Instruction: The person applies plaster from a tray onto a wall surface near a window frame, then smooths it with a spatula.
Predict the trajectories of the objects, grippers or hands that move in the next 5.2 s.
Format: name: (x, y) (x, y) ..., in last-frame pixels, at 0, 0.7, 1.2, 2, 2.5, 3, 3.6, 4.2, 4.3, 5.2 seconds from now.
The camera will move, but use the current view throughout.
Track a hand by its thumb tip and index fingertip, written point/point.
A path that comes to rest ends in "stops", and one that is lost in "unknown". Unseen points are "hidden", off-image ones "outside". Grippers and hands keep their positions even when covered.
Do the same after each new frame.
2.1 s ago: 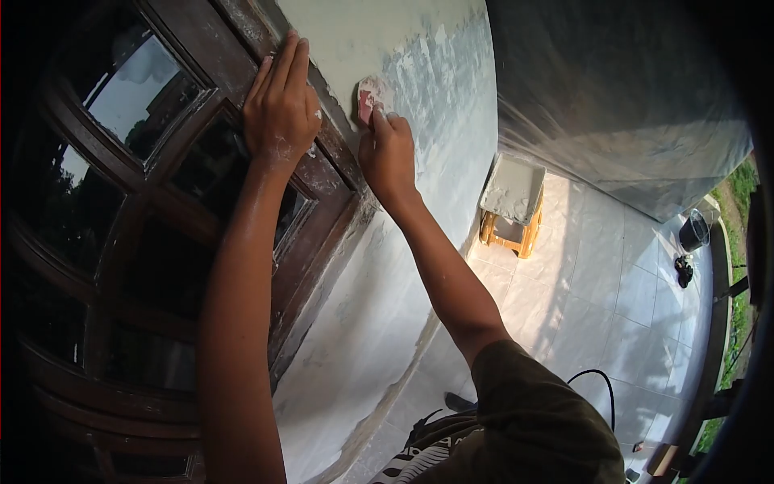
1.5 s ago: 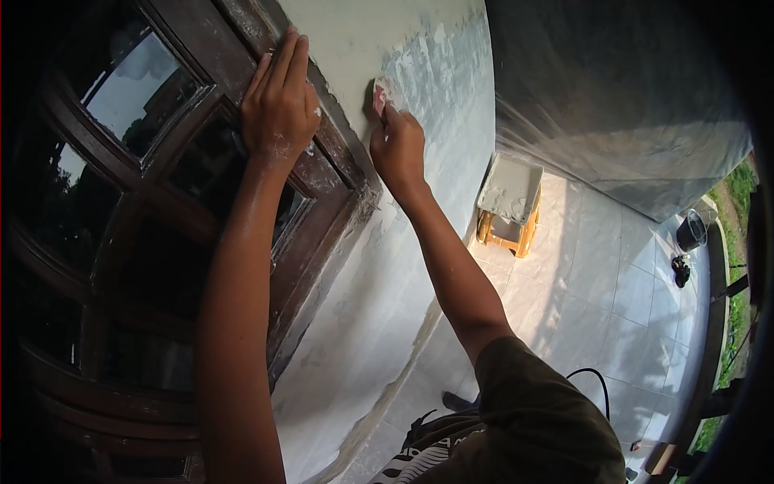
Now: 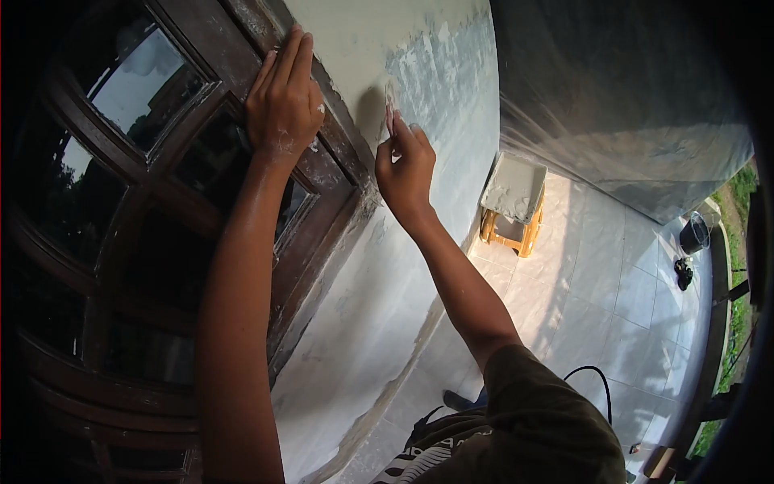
pink plastic plaster spatula: (389, 109) (431, 195) (538, 150) (547, 146) (536, 166) (532, 184) (536, 195) (541, 197) (543, 197) (536, 178)
left hand: (301, 74)/(311, 33) (300, 76)/(305, 34) (490, 107)/(484, 72) (515, 140)/(513, 122) (502, 165)/(500, 153) (510, 188)/(506, 180) (531, 205)/(525, 197) (531, 204)/(525, 197) (531, 204)/(525, 197) (526, 211)/(519, 204)
right hand: (385, 149)/(386, 126) (438, 215)/(427, 206) (550, 164)/(541, 154) (551, 158)/(546, 151) (539, 173)/(536, 171) (543, 189)/(538, 186) (540, 198)/(537, 200) (545, 200)/(542, 202) (546, 198)/(544, 199) (540, 179)/(536, 181)

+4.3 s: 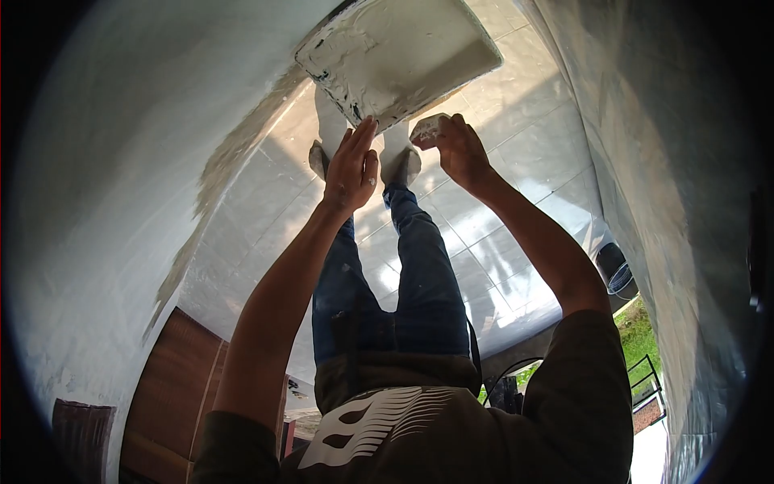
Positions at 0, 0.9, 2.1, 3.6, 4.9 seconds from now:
pink plastic plaster spatula: (429, 131) (453, 77) (407, 100) (408, 97) (380, 29)
left hand: (369, 152)/(372, 120) (352, 154)/(352, 125) (340, 162)/(340, 134) (331, 151)/(331, 123) (306, 147)/(306, 121)
right hand: (435, 140)/(427, 138) (459, 88)/(447, 84) (412, 107)/(405, 107) (413, 106)/(404, 105) (386, 31)/(390, 32)

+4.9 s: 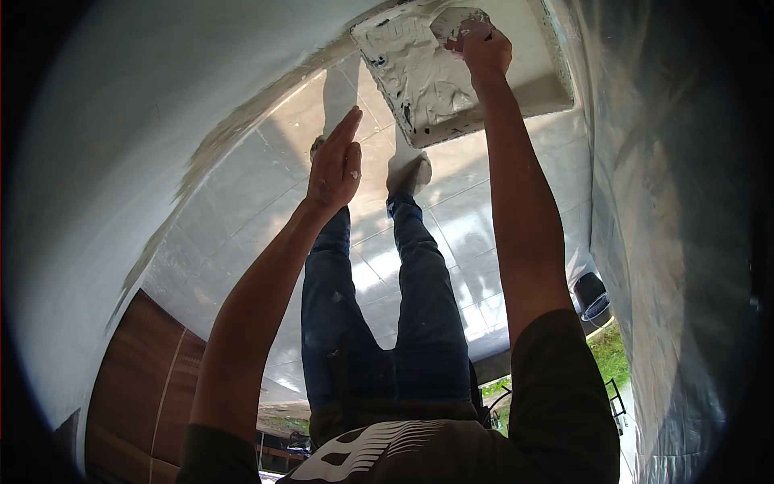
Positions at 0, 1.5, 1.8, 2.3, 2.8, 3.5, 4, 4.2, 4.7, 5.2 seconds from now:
pink plastic plaster spatula: (460, 29) (409, 37) (417, 35) (473, 22) (642, 64) hidden hidden hidden hidden hidden
right hand: (467, 34)/(467, 35) (403, 47)/(411, 39) (414, 43)/(421, 35) (472, 29)/(475, 24) (640, 99)/(645, 81) unknown

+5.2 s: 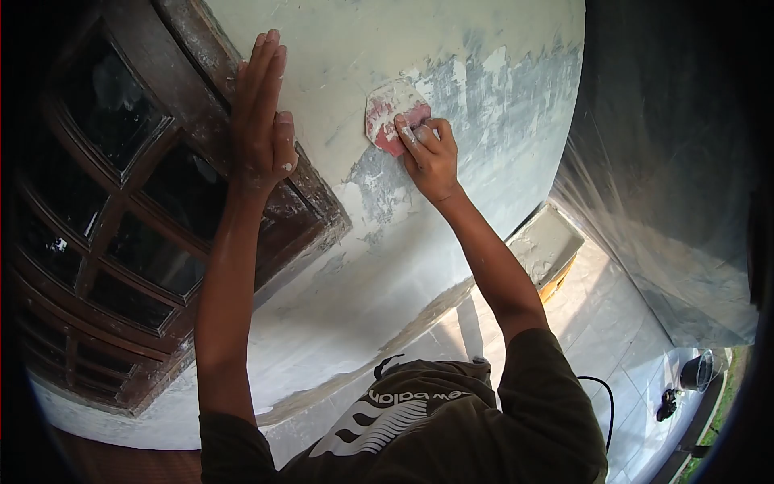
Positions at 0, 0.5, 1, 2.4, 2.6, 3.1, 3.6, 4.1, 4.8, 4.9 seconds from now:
pink plastic plaster spatula: (397, 117) (403, 162) (404, 155) (393, 126) (380, 136) (370, 130) (359, 148) (374, 141) (345, 169) (337, 200)
right hand: (408, 148)/(395, 120) (408, 183)/(403, 159) (403, 180)/(402, 153) (386, 161)/(388, 132) (381, 167)/(375, 138) (377, 161)/(369, 130) (369, 176)/(359, 146) (373, 175)/(372, 143) (349, 202)/(342, 170) (340, 227)/(333, 199)

